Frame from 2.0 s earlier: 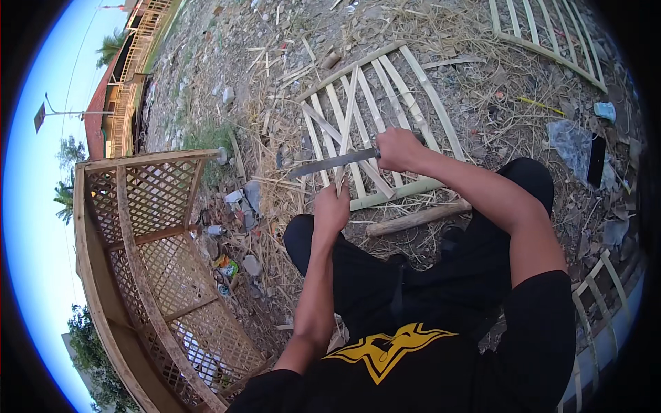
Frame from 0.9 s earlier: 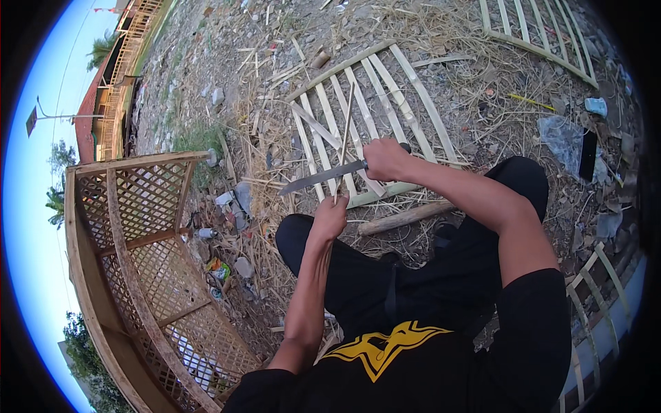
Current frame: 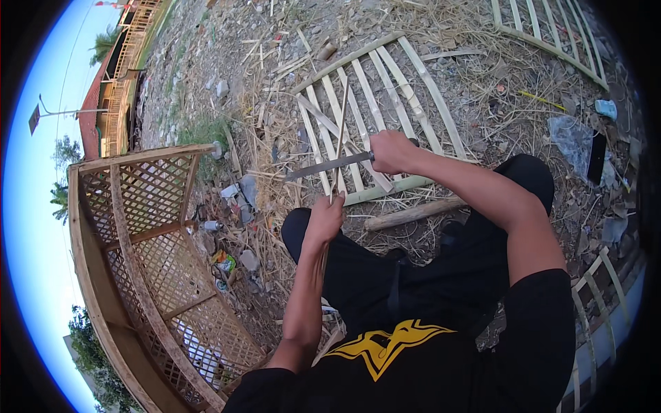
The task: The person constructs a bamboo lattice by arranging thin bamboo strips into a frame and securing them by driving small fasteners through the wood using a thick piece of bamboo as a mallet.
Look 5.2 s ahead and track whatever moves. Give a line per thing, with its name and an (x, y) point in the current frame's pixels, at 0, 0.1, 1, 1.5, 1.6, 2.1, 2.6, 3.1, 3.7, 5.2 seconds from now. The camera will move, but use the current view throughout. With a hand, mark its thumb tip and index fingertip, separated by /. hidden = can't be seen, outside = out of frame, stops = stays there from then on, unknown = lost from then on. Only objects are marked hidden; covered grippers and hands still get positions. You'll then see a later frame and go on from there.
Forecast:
machete with black handle: (349, 160) (397, 84) (403, 66) (427, 43) (448, 53) (513, 159) (510, 157) (514, 165) (520, 167) (515, 178)
thin pale bamboo strip: (339, 160) (369, 165) (271, 208) (386, 126) (395, 125) (407, 110) (409, 109) (413, 110) (409, 108) (407, 113)
left hand: (344, 195)/(342, 215) (360, 226)/(355, 246) (296, 239)/(303, 256) (394, 130)/(398, 143) (399, 128)/(404, 142) (411, 124)/(404, 123) (412, 121)/(404, 115) (416, 117)/(408, 113) (408, 114)/(398, 110) (393, 194)/(393, 172)
right hand: (382, 155)/(385, 148) (417, 99)/(424, 97) (424, 85)/(432, 86) (414, 57)/(431, 44) (444, 66)/(472, 74) (508, 188)/(512, 201) (506, 187)/(510, 201) (509, 190)/(515, 203) (520, 192)/(525, 202) (405, 189)/(400, 171)

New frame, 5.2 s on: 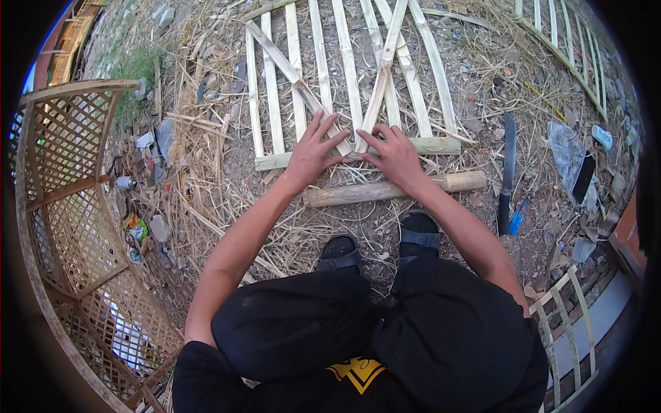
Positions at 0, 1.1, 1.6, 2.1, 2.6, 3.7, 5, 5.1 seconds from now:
right hand: (362, 157)/(360, 132) (361, 157)/(358, 132) (362, 158)/(359, 133) (362, 158)/(359, 134) (361, 155)/(359, 132) (362, 162)/(353, 142) (365, 164)/(349, 147) (365, 164)/(349, 148)

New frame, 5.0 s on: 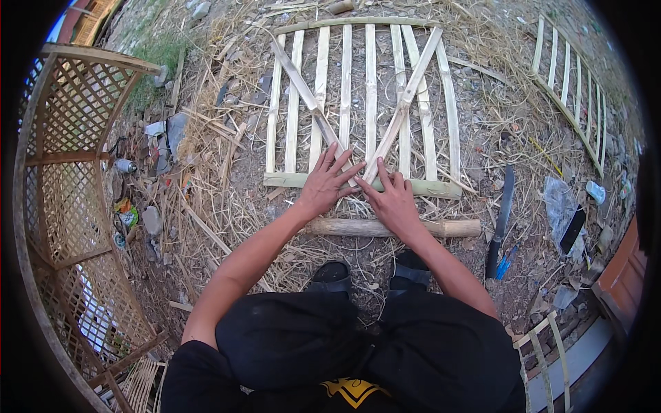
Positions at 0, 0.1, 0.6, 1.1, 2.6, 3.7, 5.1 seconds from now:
left hand: (356, 190)/(365, 162) (356, 191)/(364, 163) (356, 191)/(365, 165) (355, 192)/(364, 165) (353, 191)/(361, 163) (297, 56)/(279, 46) (289, 57)/(279, 43)
right hand: (369, 196)/(357, 178) (369, 196)/(357, 178) (369, 196)/(357, 179) (369, 200)/(357, 183) (368, 202)/(357, 185) (374, 217)/(360, 197) (373, 215)/(357, 195)

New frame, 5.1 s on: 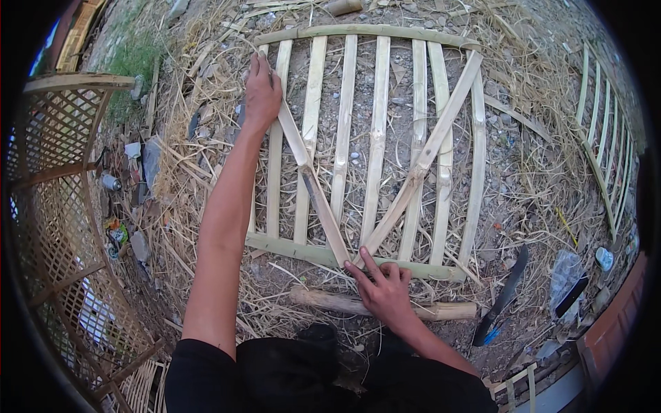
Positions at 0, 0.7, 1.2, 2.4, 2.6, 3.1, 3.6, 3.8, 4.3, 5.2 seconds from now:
left hand: (273, 74)/(262, 54) (273, 72)/(265, 57) (272, 70)/(265, 54) (303, 135)/(300, 112) (324, 175)/(323, 153) (364, 255)/(372, 228) stops
right hand: (364, 282)/(348, 264) (366, 282)/(348, 264) (367, 283)/(350, 265) (371, 280)/(349, 256) (373, 277)/(352, 255) (404, 293)/(401, 281) (396, 296)/(394, 284) stops

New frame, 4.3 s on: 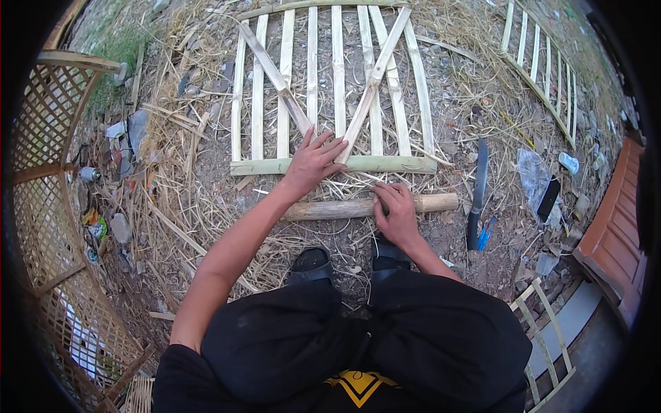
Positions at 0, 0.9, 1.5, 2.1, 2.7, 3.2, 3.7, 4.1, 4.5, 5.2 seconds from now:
right hand: (377, 201)/(374, 189) (378, 202)/(376, 191) (363, 192)/(357, 172) (355, 190)/(345, 165) (356, 190)/(346, 164) (387, 193)/(388, 187) (472, 182)/(477, 184) (474, 196)/(475, 202) (492, 192)/(486, 201) (532, 185)/(534, 179)

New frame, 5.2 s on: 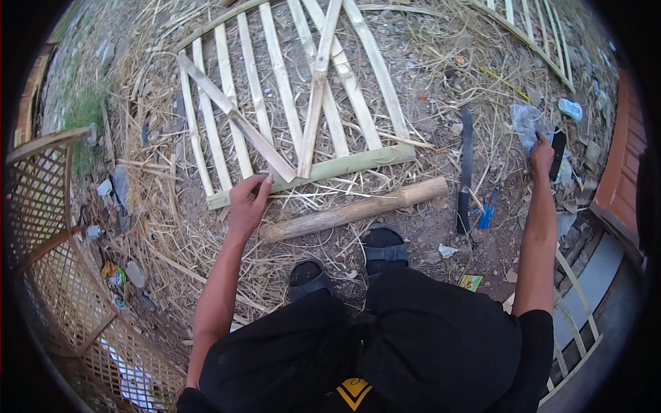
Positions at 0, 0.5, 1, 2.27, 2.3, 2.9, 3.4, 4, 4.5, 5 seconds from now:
thick bamboo mallet: (354, 211) (354, 211) (354, 211) (354, 211) (356, 209) (385, 237) (365, 167) (355, 173) (353, 184) (358, 189)
left hand: (268, 179)/(266, 179) (273, 168)/(273, 172) (292, 174)/(292, 170) (303, 161)/(299, 155) (301, 161)/(298, 154) (305, 165)/(301, 159) (304, 167)/(300, 161) (306, 173)/(306, 165) (307, 174)/(307, 169) (307, 173)/(309, 170)
right hand: (535, 138)/(536, 131) (547, 142)/(550, 142) (530, 129)/(533, 125) (370, 220)/(362, 193) (371, 220)/(363, 194) (408, 247)/(410, 214) (391, 234)/(400, 212) (379, 233)/(391, 211) (384, 236)/(397, 211) (393, 240)/(402, 217)

